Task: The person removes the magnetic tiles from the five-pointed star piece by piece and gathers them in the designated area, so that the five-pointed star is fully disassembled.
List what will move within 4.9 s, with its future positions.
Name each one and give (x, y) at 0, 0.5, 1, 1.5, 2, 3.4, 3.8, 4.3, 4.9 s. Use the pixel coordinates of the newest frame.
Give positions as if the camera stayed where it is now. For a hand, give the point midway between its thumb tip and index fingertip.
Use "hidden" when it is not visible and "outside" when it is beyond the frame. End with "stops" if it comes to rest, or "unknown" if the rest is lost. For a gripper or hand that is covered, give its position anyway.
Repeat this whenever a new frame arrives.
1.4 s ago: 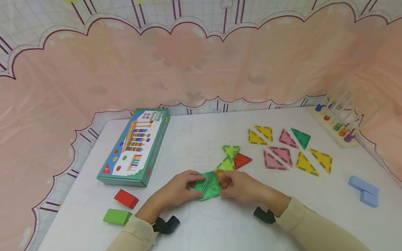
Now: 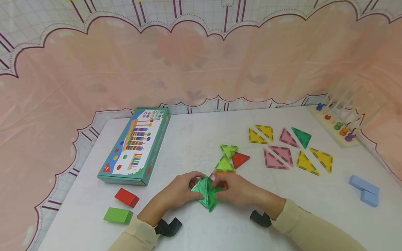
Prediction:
green triangle tile: (213, 194) (240, 156) (241, 131) (239, 129) (242, 130) (241, 131) (240, 130) (238, 130) (232, 128)
yellow triangle tile: (266, 131) (266, 131) (266, 131) (266, 131) (266, 131) (249, 131) (248, 132) hidden hidden
right hand: (210, 191) (236, 153) (238, 127) (237, 125) (246, 139) (241, 134) stops

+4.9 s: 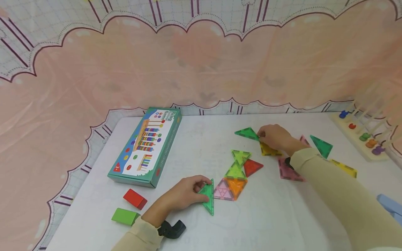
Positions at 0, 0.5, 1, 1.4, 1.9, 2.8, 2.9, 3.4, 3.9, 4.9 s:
green triangle tile: (247, 133) (247, 133) (241, 128) (240, 131) stops
green triangle tile: (209, 195) (209, 195) (208, 195) (204, 175) (218, 142) (227, 139) stops
lime green triangle tile: (241, 156) (241, 156) (241, 156) (241, 156) (241, 156) (241, 158) (241, 158) (239, 154) (214, 157) (212, 157)
lime green triangle tile: (236, 172) (236, 172) (236, 172) (236, 172) (236, 172) (236, 172) (236, 172) (236, 172) (236, 172) (226, 178)
light pink triangle tile: (223, 192) (223, 192) (223, 192) (223, 192) (223, 192) (223, 192) (223, 192) (223, 192) (223, 192) (234, 203)
left hand: (207, 191) (207, 192) (206, 192) (201, 169) (211, 138) (236, 157) (238, 158) (235, 153) (213, 154) (224, 178)
right hand: (254, 138) (252, 135) (242, 133) (239, 133) (246, 147) (245, 162) (245, 163) (243, 170) (244, 171) (239, 193)

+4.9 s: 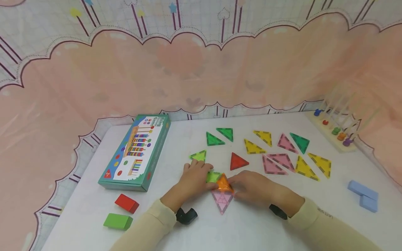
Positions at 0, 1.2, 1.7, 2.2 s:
orange triangle tile: (224, 185) (236, 197) (236, 202) (240, 196)
left hand: (212, 177) (225, 203) stops
right hand: (226, 189) (236, 205) (232, 202) (236, 194)

